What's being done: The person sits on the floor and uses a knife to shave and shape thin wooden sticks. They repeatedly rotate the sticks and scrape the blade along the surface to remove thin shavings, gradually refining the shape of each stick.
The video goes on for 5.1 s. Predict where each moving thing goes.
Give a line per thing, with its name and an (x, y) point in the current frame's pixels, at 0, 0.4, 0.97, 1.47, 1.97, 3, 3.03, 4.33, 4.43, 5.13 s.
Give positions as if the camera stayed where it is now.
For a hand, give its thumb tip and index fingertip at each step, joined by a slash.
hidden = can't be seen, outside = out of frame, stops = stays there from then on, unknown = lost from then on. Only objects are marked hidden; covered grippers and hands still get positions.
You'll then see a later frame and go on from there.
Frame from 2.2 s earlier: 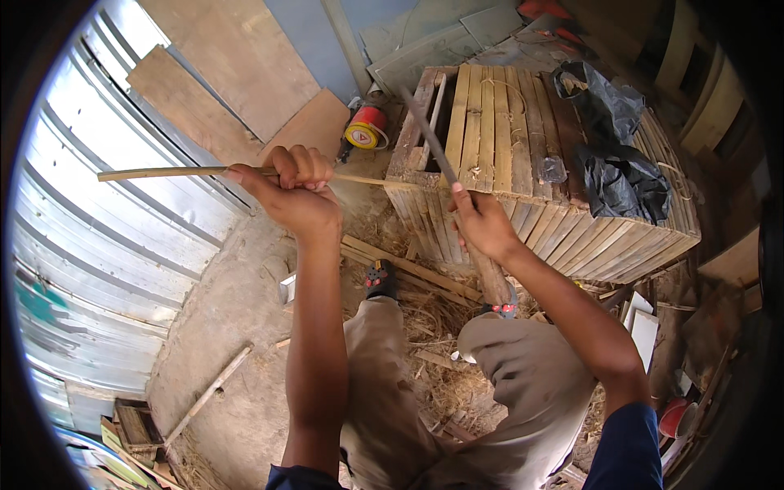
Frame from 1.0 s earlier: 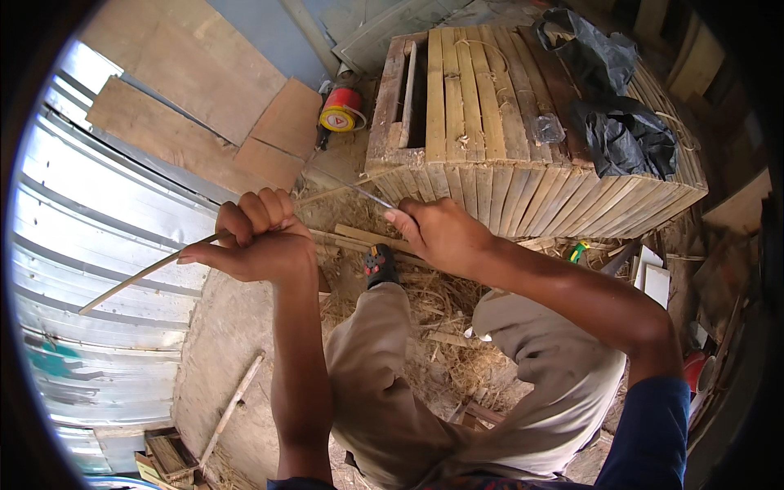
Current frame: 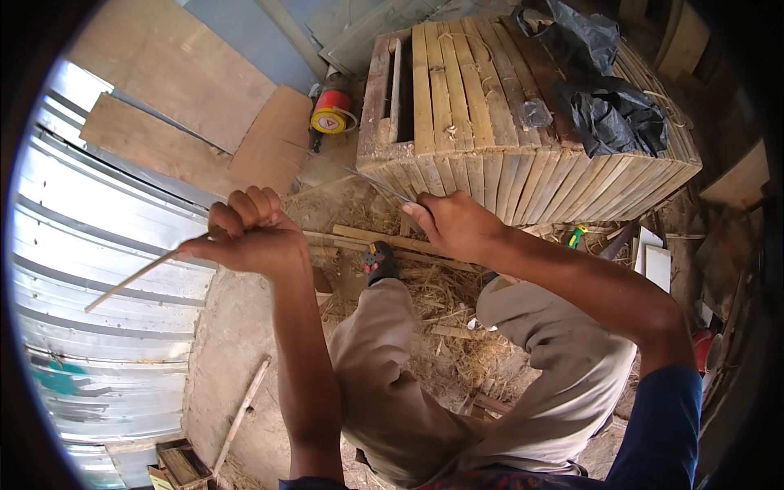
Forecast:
thin bamboo stick: (220, 232) (238, 209) (235, 212) (228, 215) (239, 212) (249, 228) (249, 230) (238, 231) stops
long knife with wooden handle: (392, 194) (372, 197) (399, 194) (431, 193) (390, 216) (407, 219) (422, 212) (419, 215) (439, 196) (425, 200)
left hand: (173, 264)/(235, 241) (181, 234)/(238, 217) (185, 232)/(239, 215) (190, 229)/(244, 212) (189, 235)/(246, 219) (192, 276)/(267, 234) (192, 278)/(265, 235) (185, 273)/(252, 237) stops
right hand: (415, 200)/(435, 211) (399, 212)/(418, 223) (422, 196)/(442, 213) (436, 204)/(453, 220) (412, 223)/(429, 237) (423, 221)/(439, 242) (424, 218)/(439, 241) (432, 217)/(449, 233) (442, 209)/(461, 224) (424, 214)/(442, 233)

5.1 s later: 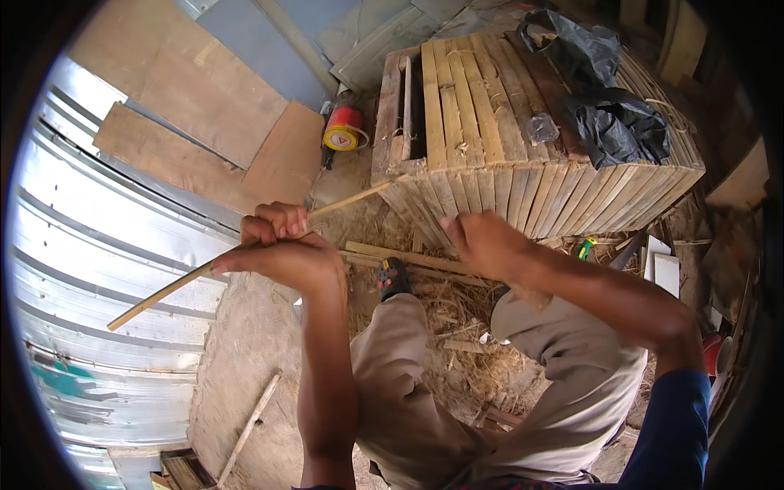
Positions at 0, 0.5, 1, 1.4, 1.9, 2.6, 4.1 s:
long knife with wooden handle: (439, 216) (444, 211) (457, 211) (451, 208) (411, 233) (394, 233) (430, 216)
left hand: (204, 278)/(269, 246) (206, 283)/(272, 247) (204, 276)/(275, 239) (206, 277)/(275, 244) (206, 278)/(271, 242) (212, 296)/(270, 257) (209, 289)/(269, 256)
right hand: (438, 228)/(455, 247) (451, 221)/(467, 238) (458, 222)/(476, 243) (447, 220)/(457, 235) (435, 242)/(435, 238) (415, 249)/(424, 254) (434, 225)/(446, 231)

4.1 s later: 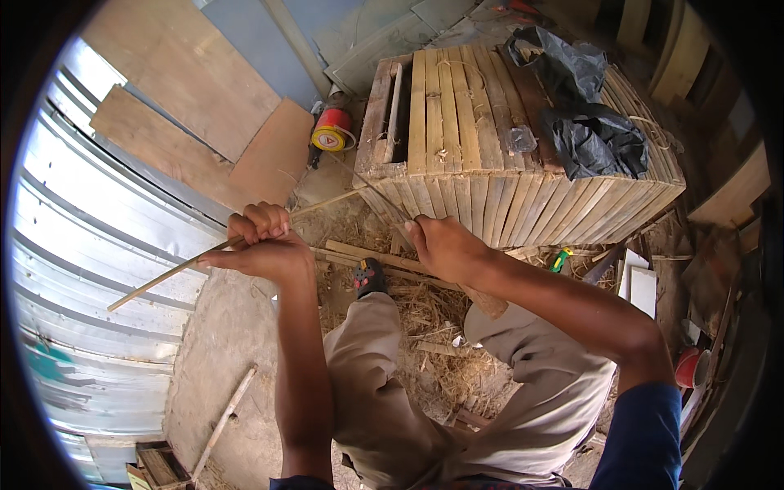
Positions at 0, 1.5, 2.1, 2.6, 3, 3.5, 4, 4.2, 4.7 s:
thin bamboo stick: (243, 238) (245, 228) (246, 228) (241, 233) (241, 234) (241, 235) (241, 231) (243, 226) (220, 220)
long knife with wooden handle: (405, 217) (411, 222) (397, 227) (409, 218) (422, 217) (410, 226) (420, 225) (429, 215) (397, 215)
left hand: (193, 271)/(251, 245) (191, 258)/(249, 232) (192, 262)/(251, 237) (194, 263)/(254, 236) (197, 262)/(256, 237) (202, 264)/(257, 236) (202, 261)/(260, 234) (202, 247)/(260, 229) (209, 222)/(247, 205)
right hand: (409, 225)/(421, 232) (419, 226)/(432, 233) (409, 231)/(420, 240) (411, 226)/(420, 233) (421, 224)/(434, 236) (416, 228)/(429, 238) (434, 231)/(445, 245) (432, 223)/(444, 234) (412, 232)/(414, 220)

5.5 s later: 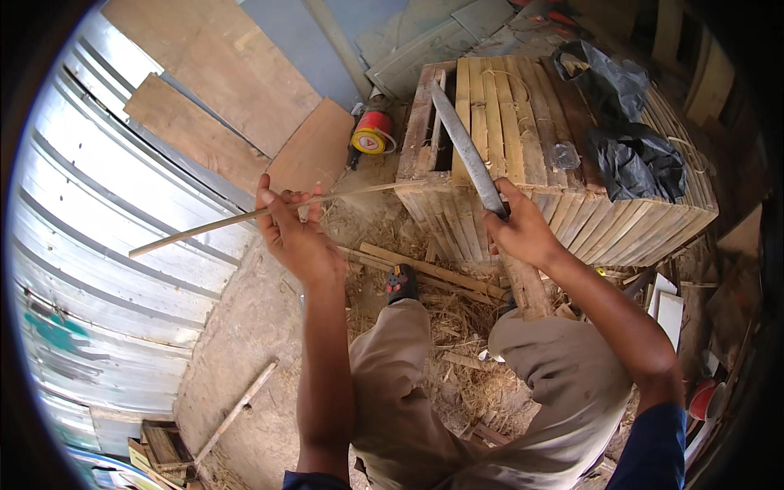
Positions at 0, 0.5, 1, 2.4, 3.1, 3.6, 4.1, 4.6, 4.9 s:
thin bamboo stick: (272, 209) (286, 154) (302, 99) (315, 142) (314, 132) (312, 125) (309, 127) stops
long knife with wooden handle: (488, 194) (488, 203) (485, 196) (427, 211) (451, 209) (438, 206) (439, 208) (420, 197) (423, 209)
left hand: (264, 194)/(265, 179) (262, 148)/(286, 129) (283, 83)/(315, 90) (264, 126)/(310, 142) (284, 119)/(328, 140) (295, 115)/(337, 141) (286, 121)/(329, 137) stops
right hand: (485, 215)/(486, 198) (490, 219)/(486, 204) (487, 215)/(487, 205) (437, 242)/(443, 221) (451, 236)/(456, 225) (441, 234)/(449, 220) (444, 229)/(450, 220) (435, 234)/(442, 211) (431, 248)/(438, 221)

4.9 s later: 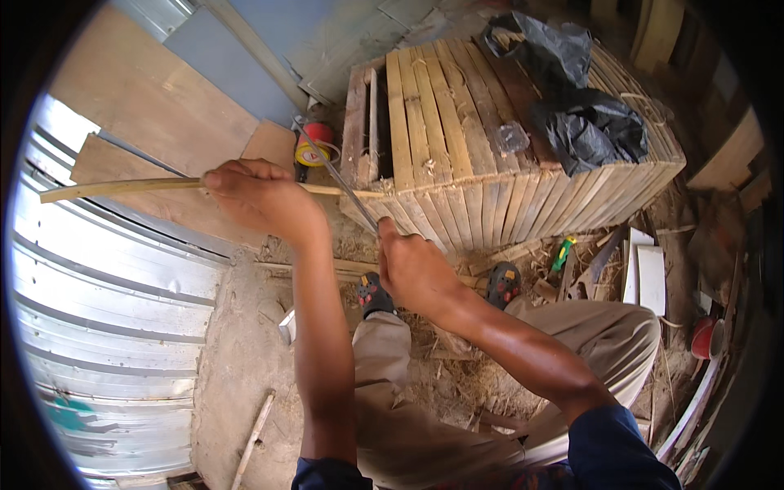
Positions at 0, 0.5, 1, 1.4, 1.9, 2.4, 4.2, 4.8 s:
thin bamboo stick: (227, 184) (235, 178) (234, 297) (321, 354) (352, 302) (369, 281) (384, 365) (374, 363)
long knife with wooden handle: (372, 223) (395, 227) (444, 266) (461, 345) (497, 313) (465, 346) (480, 340) (462, 371)
left hand: (202, 178)/(253, 179) (212, 176)/(270, 177) (139, 307)/(174, 316) (244, 323)/(258, 317) (347, 307)/(370, 281) (392, 310)/(402, 297) (332, 327)/(366, 328) (318, 357)/(340, 338)
right hand: (388, 262)/(390, 231) (414, 252)/(418, 239) (428, 277)/(425, 291) (443, 375)/(441, 376) (476, 329)/(470, 330) (445, 381)/(439, 367) (465, 345)/(462, 354) (452, 398)/(448, 389)

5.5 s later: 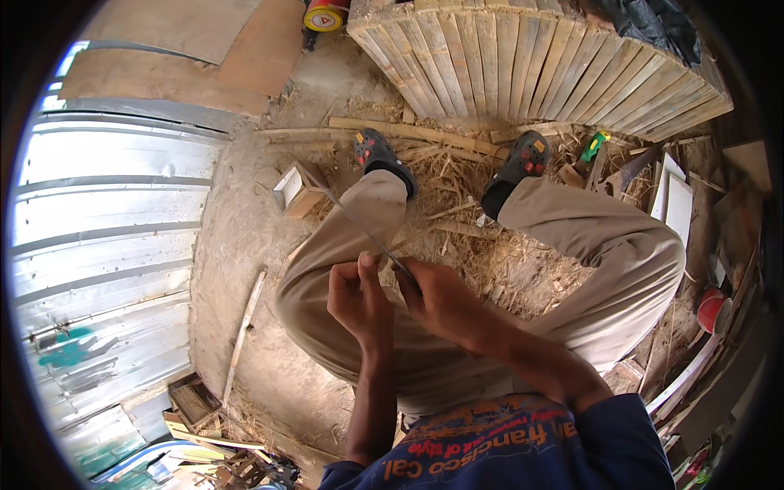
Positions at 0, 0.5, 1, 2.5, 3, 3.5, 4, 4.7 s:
thin bamboo stick: (414, 236) (418, 239) (424, 232) (425, 226) (422, 247) (425, 248) (418, 245) (417, 243)
long knife with wooden handle: (398, 263) (405, 263) (424, 264) (429, 230) (381, 280) (409, 270) (399, 278) (386, 280)
left hand: (366, 258)/(370, 271) (370, 271)/(371, 287) (349, 267)/(357, 273) (325, 244)/(349, 248) (356, 278)/(368, 307) (357, 288)/(377, 315) (345, 282)/(363, 304) (338, 272)/(365, 300)
right hand: (401, 276)/(398, 269) (414, 281)/(417, 280) (424, 274)/(427, 271) (440, 240)/(443, 253) (403, 287)/(421, 305) stops

